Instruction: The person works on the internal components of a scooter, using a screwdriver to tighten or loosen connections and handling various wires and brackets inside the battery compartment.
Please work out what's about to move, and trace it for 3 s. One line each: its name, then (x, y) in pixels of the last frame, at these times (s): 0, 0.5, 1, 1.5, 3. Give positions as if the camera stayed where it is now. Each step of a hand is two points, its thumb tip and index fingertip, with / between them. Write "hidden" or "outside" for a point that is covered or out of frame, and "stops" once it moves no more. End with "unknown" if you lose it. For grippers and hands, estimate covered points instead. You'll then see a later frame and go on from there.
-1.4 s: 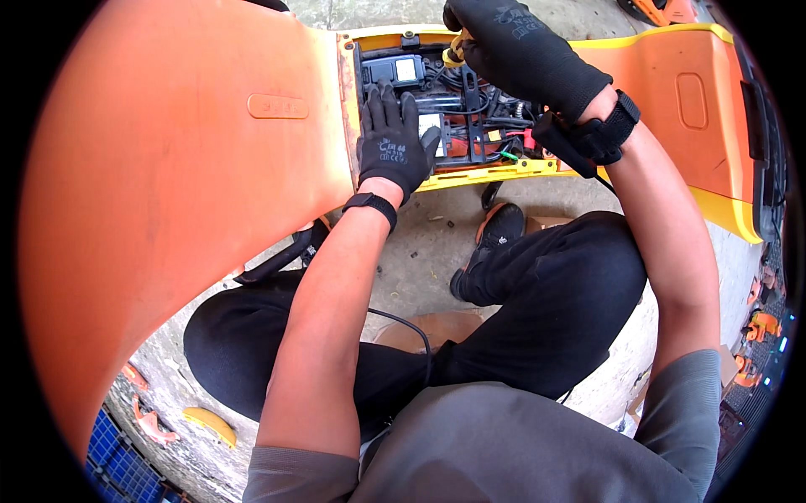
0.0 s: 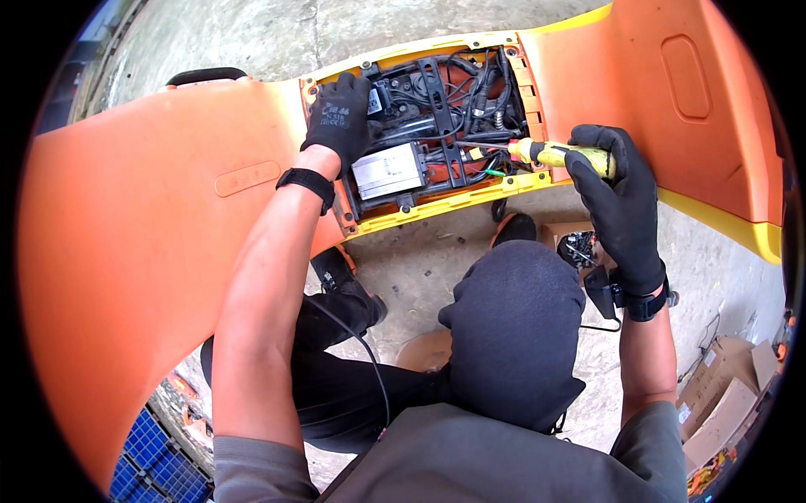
yellow and black screwdriver: (542, 152) (539, 157) (535, 179) (536, 155) (454, 108)
small black module with white label: (369, 101) (371, 100) (377, 94) (381, 112) (399, 146)
left hand: (373, 123)/(365, 86) (375, 122)/(371, 82) (375, 116)/(374, 74) (387, 135)/(366, 98) (416, 167)/(383, 136)
right hand: (573, 160)/(578, 141) (572, 161)/(575, 147) (578, 175)/(573, 173) (572, 194)/(562, 177) (429, 132)/(424, 129)

